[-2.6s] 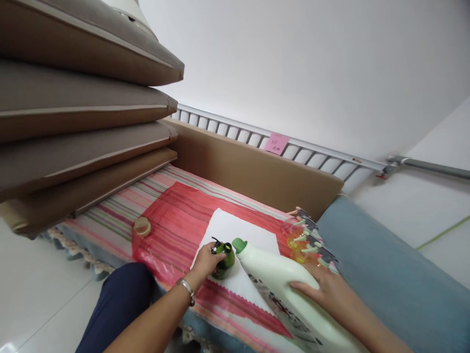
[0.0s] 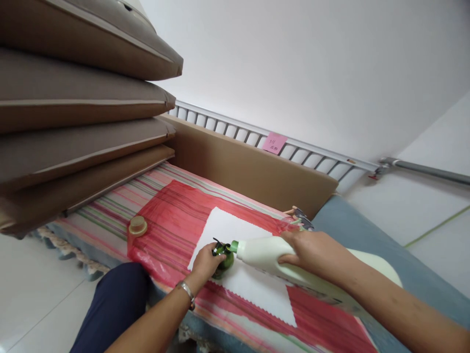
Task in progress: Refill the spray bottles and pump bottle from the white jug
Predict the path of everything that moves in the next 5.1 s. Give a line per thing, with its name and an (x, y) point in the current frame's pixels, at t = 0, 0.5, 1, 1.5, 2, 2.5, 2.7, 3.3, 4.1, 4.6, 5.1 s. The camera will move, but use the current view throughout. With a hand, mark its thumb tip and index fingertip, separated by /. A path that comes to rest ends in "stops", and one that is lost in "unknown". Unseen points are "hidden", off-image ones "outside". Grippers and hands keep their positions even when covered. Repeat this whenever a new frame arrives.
white detergent jug with green spout: (312, 272) (311, 271) (310, 270) (309, 269) (309, 269) (308, 266) (308, 264) (307, 261) (305, 256) (303, 252) (300, 242)
right hand: (282, 257)/(288, 250) (281, 257)/(287, 249) (281, 254)/(286, 247) (280, 254)/(286, 246) (279, 254)/(284, 245) (278, 250)/(283, 243) (277, 250)/(283, 243) (276, 250)/(281, 240) (274, 247)/(278, 235) (271, 246)/(275, 236) (268, 244)/(270, 234)

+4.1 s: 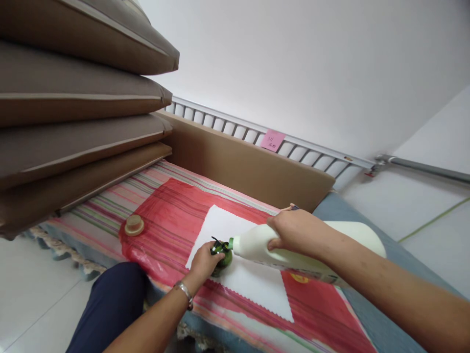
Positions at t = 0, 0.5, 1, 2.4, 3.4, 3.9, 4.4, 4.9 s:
white detergent jug with green spout: (303, 253) (302, 249) (299, 239) (296, 229) (270, 226) (258, 222) (267, 222) (267, 222)
green pump bottle: (223, 258) (223, 258) (223, 258) (223, 257) (221, 260) (222, 258) (236, 259) (236, 259)
black pump head with tube: (216, 244) (216, 244) (216, 245) (216, 245) (212, 244) (208, 243) (233, 201) (235, 215)
left hand: (222, 254)/(220, 245) (222, 254)/(220, 246) (222, 254)/(220, 245) (222, 255)/(219, 246) (220, 251)/(217, 241) (222, 250)/(213, 238) (248, 202)/(242, 197) (249, 217)/(243, 212)
right hand: (273, 244)/(277, 233) (270, 244)/(273, 233) (267, 242)/(269, 231) (262, 243)/(263, 237) (284, 233)/(283, 233) (265, 237)/(270, 233) (268, 254)/(267, 247) (267, 256)/(263, 250)

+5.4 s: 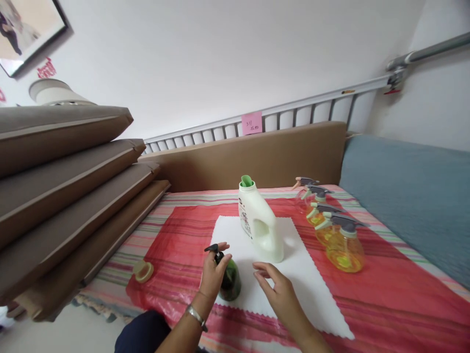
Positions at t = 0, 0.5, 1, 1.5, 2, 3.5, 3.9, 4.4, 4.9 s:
green pump bottle: (230, 280) (230, 280) (229, 281) (231, 277) (251, 281) stops
black pump head with tube: (217, 254) (218, 258) (216, 258) (213, 253) (224, 248) (216, 238) (216, 238) (209, 239) (212, 238)
left hand: (229, 254)/(227, 246) (229, 267)/(224, 253) (230, 268)/(225, 254) (229, 262)/(224, 250) (243, 264)/(238, 244) (221, 243)/(221, 238) stops
right hand: (256, 272)/(253, 266) (251, 280)/(247, 273) (250, 284)/(245, 277) (246, 280)/(244, 273) (266, 274)/(248, 269) (264, 278)/(242, 271) (267, 280)/(244, 273) (261, 299)/(257, 256) (263, 292)/(251, 262)

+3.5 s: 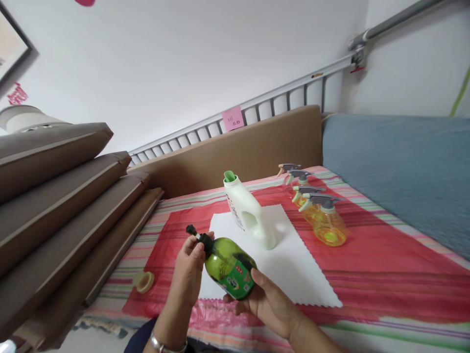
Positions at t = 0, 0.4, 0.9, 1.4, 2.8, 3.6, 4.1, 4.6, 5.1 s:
green pump bottle: (231, 269) (231, 270) (230, 267) (231, 269) (231, 271) (230, 276) (232, 277) (237, 286) (236, 275)
black pump head with tube: (200, 237) (200, 236) (194, 239) (197, 237) (197, 239) (199, 242) (201, 239) (207, 245) (206, 238)
left hand: (203, 241)/(205, 237) (203, 241)/(207, 235) (203, 242)/(203, 237) (205, 242)/(205, 234) (207, 247)/(210, 235) (207, 249)/(213, 242) (208, 249)/(215, 240) (211, 258)/(221, 244) (209, 249)/(214, 239)
right hand: (249, 267)/(231, 264) (252, 268)/(233, 266) (245, 286)/(243, 247) (247, 280)/(238, 253) (250, 270)/(231, 270) (253, 265)/(227, 279) (252, 266)/(227, 282) (252, 266)/(224, 301) (257, 260)/(228, 279)

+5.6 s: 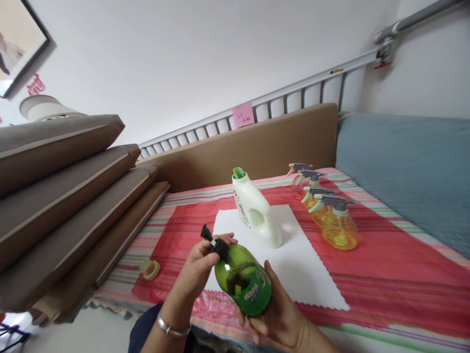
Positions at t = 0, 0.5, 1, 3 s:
green pump bottle: (244, 280) (238, 281) (270, 304) (355, 268)
black pump head with tube: (214, 241) (209, 243) (263, 276) (364, 242)
left hand: (220, 254)/(228, 244) (216, 254)/(225, 243) (274, 296)/(283, 277) (181, 299)/(187, 277)
right hand: (261, 261)/(229, 292) (257, 260)/(227, 283) (269, 346)/(267, 269) (355, 250)/(365, 226)

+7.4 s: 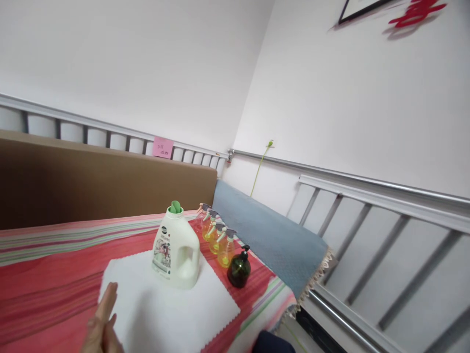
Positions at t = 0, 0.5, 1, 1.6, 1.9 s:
white detergent jug with green spout: (176, 248) (176, 248) (173, 250) (160, 280) (146, 280)
left hand: (102, 307)/(110, 287) (109, 304)/(114, 293) (117, 303)/(123, 298) (126, 307)/(132, 297) (129, 318)/(132, 300)

